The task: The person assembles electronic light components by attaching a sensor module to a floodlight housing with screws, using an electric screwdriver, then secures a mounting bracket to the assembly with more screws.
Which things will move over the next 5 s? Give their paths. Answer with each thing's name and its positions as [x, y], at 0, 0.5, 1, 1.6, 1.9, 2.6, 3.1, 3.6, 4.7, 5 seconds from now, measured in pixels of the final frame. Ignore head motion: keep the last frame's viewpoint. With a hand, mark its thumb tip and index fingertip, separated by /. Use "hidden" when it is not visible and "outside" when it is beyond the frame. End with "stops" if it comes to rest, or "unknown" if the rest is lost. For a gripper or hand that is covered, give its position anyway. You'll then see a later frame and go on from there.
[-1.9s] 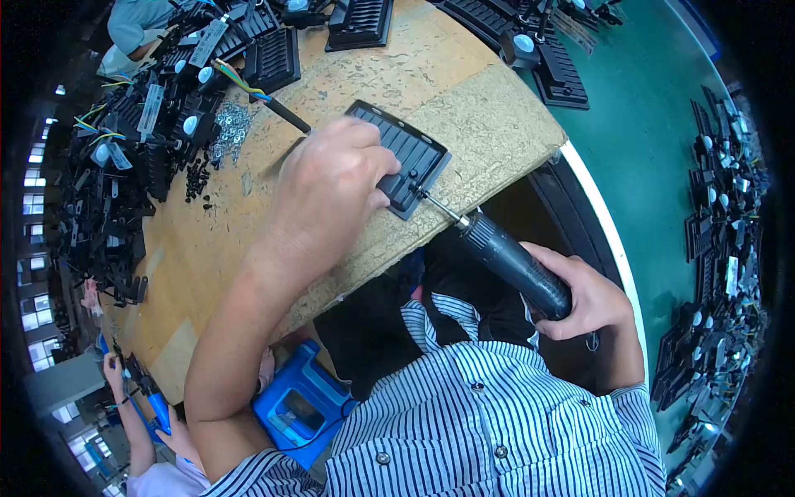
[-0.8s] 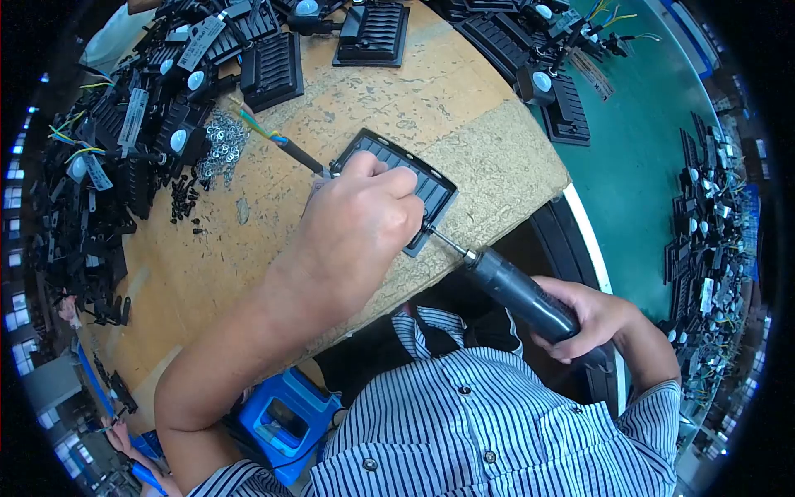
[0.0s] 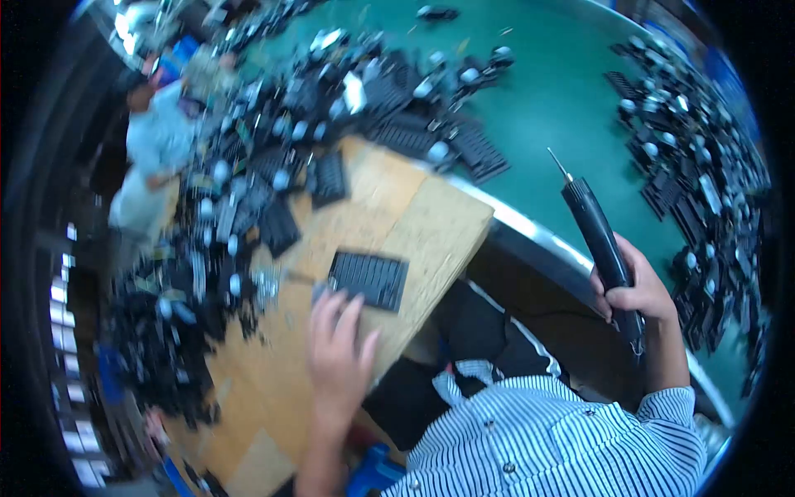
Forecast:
black electric screwdriver: [601, 248] [627, 236] [632, 234] [643, 222] [640, 216] [640, 230] [598, 236] [414, 206] [413, 204] [419, 202]
black floodlight with sensor: [366, 280] [512, 265] [569, 265] [544, 73] [481, 11] stops
black floodlight with sensor: [450, 93] [450, 93] [450, 93] [450, 93] [463, 101] [395, 219] [350, 304] [360, 284] [338, 285] [338, 285]
black U-shaped mounting bracket: hidden hidden hidden hidden hidden hidden hidden hidden [224, 424] [295, 297]
left hand: [371, 331]/[356, 300] [510, 284]/[505, 254] [569, 276]/[577, 246] [556, 49]/[533, 46] [501, 66]/[481, 56] [417, 160]/[419, 154] [346, 377]/[346, 362] [362, 327]/[329, 306] [238, 422]/[235, 420] [337, 332]/[330, 324]
right hand: [607, 300]/[590, 236] [638, 268]/[617, 226] [637, 269]/[620, 222] [648, 242]/[633, 220] [647, 239]/[630, 218] [636, 242]/[627, 226] [590, 268]/[588, 241] [417, 244]/[407, 200] [414, 229]/[410, 206] [420, 231]/[411, 199]

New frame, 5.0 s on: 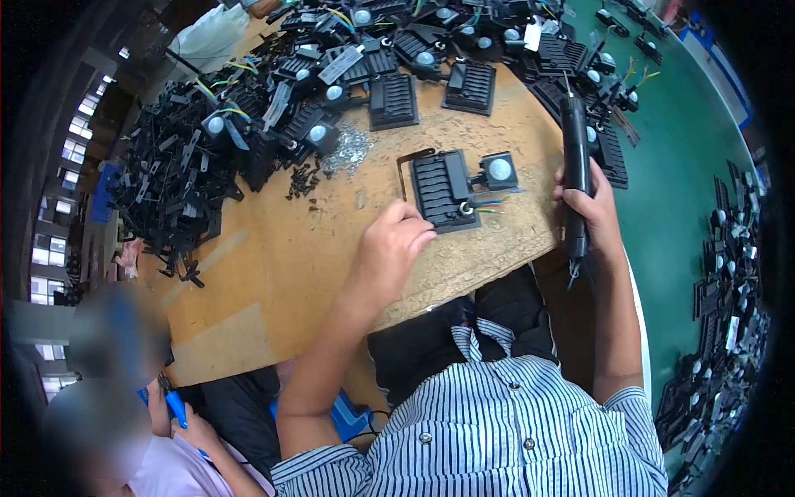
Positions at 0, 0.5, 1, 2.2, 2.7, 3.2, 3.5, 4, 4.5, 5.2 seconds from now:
black electric screwdriver: [575, 168] [577, 169] [573, 168] [528, 326] [527, 322] [530, 322] [537, 313] [554, 311] [548, 317] [571, 305]
black floodlight with sensor: [445, 191] [446, 187] [449, 203] [440, 209] [440, 209] [440, 209] [440, 209] [440, 209] [440, 209] [465, 224]
small black screw: hidden hidden hidden [436, 244] [465, 248] [460, 244] [481, 228] [505, 229] [496, 241] hidden
left hand: [428, 239]/[427, 227] [441, 238]/[445, 205] [471, 236]/[419, 165] [422, 251]/[437, 241] [459, 253]/[471, 247] [457, 253]/[471, 247] [446, 264]/[454, 255] [350, 174]/[346, 170] [341, 167]/[339, 166] [442, 197]/[437, 193]
right hand: [565, 192]/[565, 159] [568, 194]/[566, 156] [565, 192]/[562, 162] [544, 382]/[531, 308] [541, 378]/[530, 304] [546, 383]/[521, 313] [547, 373]/[532, 297] [559, 369]/[549, 297] [556, 375]/[546, 305] [559, 363]/[575, 293]

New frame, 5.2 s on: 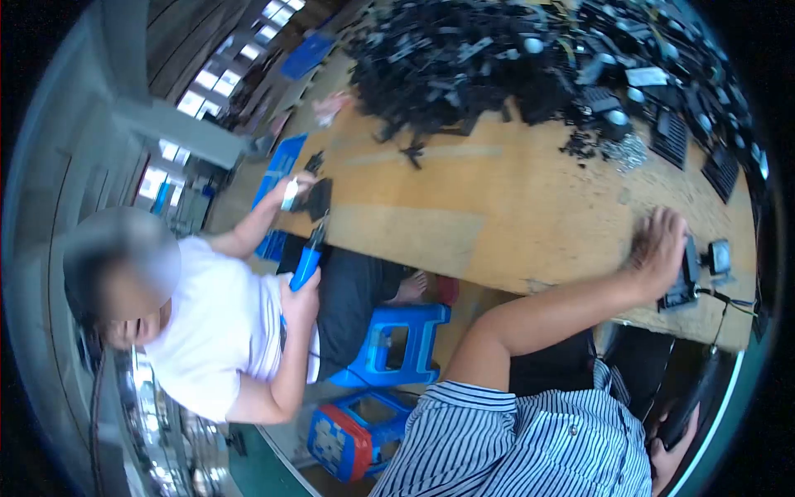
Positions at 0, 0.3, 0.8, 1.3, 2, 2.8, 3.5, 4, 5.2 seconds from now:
black electric screwdriver: [691, 395] [673, 395] [672, 396] [666, 405] [667, 390] [668, 385] [666, 386] [662, 391] [673, 386]
black floodlight with sensor: [679, 273] [681, 272] [680, 271] [674, 274] [673, 276] [674, 256] [671, 268] stops
black U-shaped mounting bracket: hidden hidden hidden hidden hidden [650, 240] [645, 255] [658, 260] [655, 259]
small black screw: hidden hidden hidden [684, 319] [677, 305] stops
left hand: [677, 240]/[677, 234] [679, 235]/[679, 228] [679, 240]/[678, 231] [677, 239]/[681, 233] [683, 250]/[683, 243] [680, 304]/[681, 298] [649, 224]/[649, 215] [674, 228]/[679, 219] [672, 222]/[676, 215]
right hand: [656, 435]/[694, 391] [638, 444]/[668, 393] [636, 440]/[671, 401] [636, 449]/[672, 394] [641, 438]/[673, 380] [640, 434]/[678, 385] [640, 435]/[672, 375] [638, 438]/[669, 382] [652, 435]/[682, 379]

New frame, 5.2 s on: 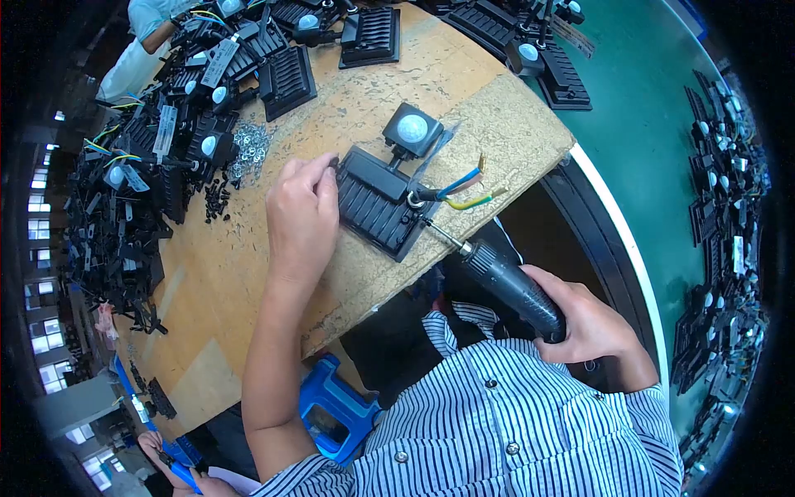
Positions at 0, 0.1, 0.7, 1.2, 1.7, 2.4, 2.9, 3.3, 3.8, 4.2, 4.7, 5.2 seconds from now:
black electric screwdriver: [513, 287] [512, 289] [510, 290] [513, 288] [516, 289] [540, 292] [569, 290] [568, 272] [553, 265] [536, 281] [530, 315] [508, 316]
black floodlight with sensor: [384, 203] [384, 203] [384, 208] [387, 207] [383, 204] [387, 202] [422, 173] [423, 175] [396, 158] stops
left hand: [326, 171]/[329, 154] [327, 169]/[330, 150] [363, 158]/[363, 145] [360, 158]/[362, 151] [351, 153]/[356, 146] [358, 156]/[358, 141] [374, 136]/[341, 135] [434, 229]/[423, 166] [268, 215]/[254, 210] [226, 223]/[223, 217] [340, 249]/[350, 237] [406, 256]/[415, 246]
right hand: [541, 346]/[517, 268] [542, 346]/[516, 269] [535, 350]/[511, 269] [538, 351]/[514, 267] [544, 356]/[501, 279] [554, 364]/[544, 263] [570, 358]/[563, 265] [567, 340]/[564, 250] [550, 339]/[548, 239] [539, 354]/[533, 254] [546, 378]/[527, 288] [533, 375]/[505, 288]

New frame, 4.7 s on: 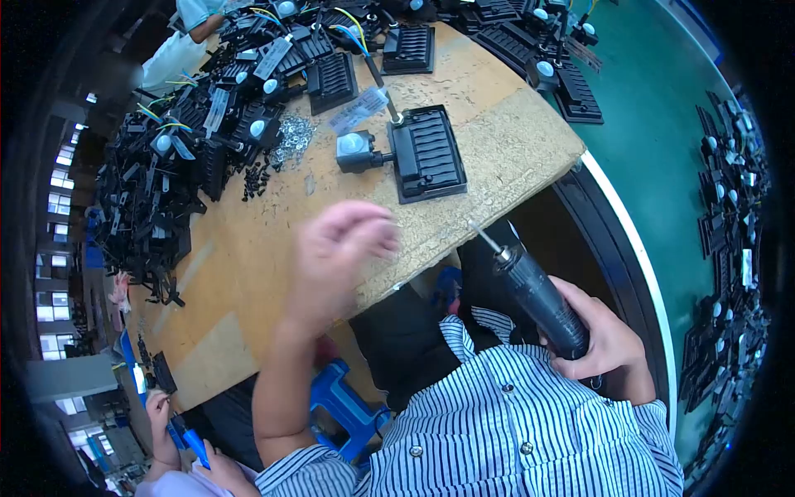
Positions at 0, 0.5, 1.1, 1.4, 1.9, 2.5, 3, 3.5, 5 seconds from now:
black electric screwdriver: [542, 301] [520, 301] [508, 301] [523, 286] [558, 275] [563, 276] [565, 279] [573, 274] [552, 249]
black floodlight with sensor: [426, 154] [426, 154] [426, 154] [426, 154] [468, 152] [473, 151] [475, 149] [478, 149] [476, 140]
small black screw: hidden [434, 229] [423, 234] [443, 203] [494, 176] [507, 183] [509, 180] [521, 182] [496, 175]
left hand: [373, 218]/[382, 210] [430, 231]/[439, 225] [418, 233]/[430, 220] [360, 176]/[343, 136] [439, 188]/[422, 158] [436, 197]/[413, 157] [413, 189]/[394, 155] [292, 169]/[288, 164] [490, 159]/[485, 161]
right hand: [556, 366]/[539, 275] [543, 363]/[518, 273] [531, 362]/[505, 271] [541, 351]/[519, 259] [566, 341]/[557, 251] [569, 339]/[561, 251] [565, 345]/[559, 254] [576, 336]/[571, 252] [567, 311]/[544, 230]

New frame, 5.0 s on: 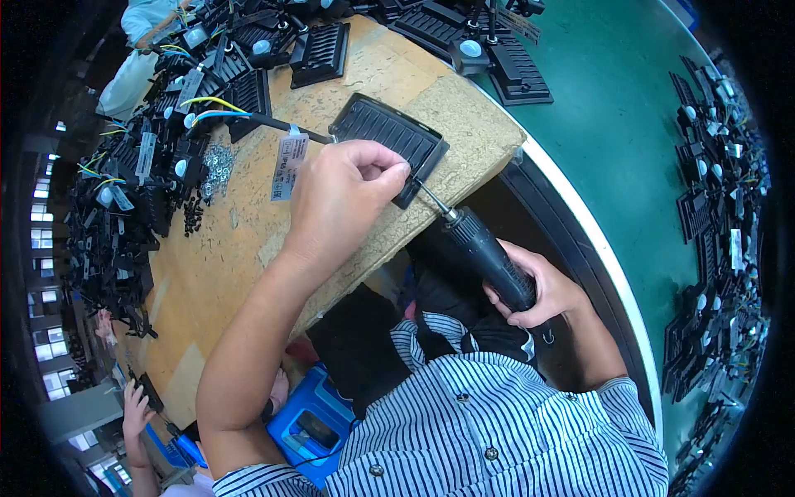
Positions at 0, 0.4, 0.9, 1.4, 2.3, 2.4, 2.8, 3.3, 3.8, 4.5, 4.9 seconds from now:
black electric screwdriver: [489, 257] [500, 258] [509, 257] [512, 259] [520, 264] [521, 263] [526, 266] [522, 262] [678, 249] [663, 251] [661, 249]
black floodlight with sensor: [389, 147] [395, 145] [397, 146] [402, 149] [385, 130] [383, 127] [380, 125] [397, 141] [421, 137] outside outside
small black screw: [417, 181] [422, 181] [428, 179] [429, 184] [438, 189] [439, 188] [426, 181] [419, 171] hidden hidden hidden
left hand: [397, 171]/[394, 173] [404, 173]/[401, 173] [398, 191]/[402, 178] [390, 190]/[402, 159] [388, 180]/[399, 154] [388, 179]/[398, 153] [386, 176]/[393, 154] [384, 183]/[394, 150] [369, 212]/[352, 167] outside [538, 21]/[547, 7]
right hand: [511, 324]/[479, 236] [521, 326]/[486, 239] [536, 324]/[493, 243] [534, 324]/[505, 236] [541, 333]/[517, 239] [545, 331]/[518, 238] [545, 334]/[503, 255] [544, 334]/[503, 255] [664, 291]/[678, 223] [653, 282]/[660, 235] [652, 282]/[659, 238]

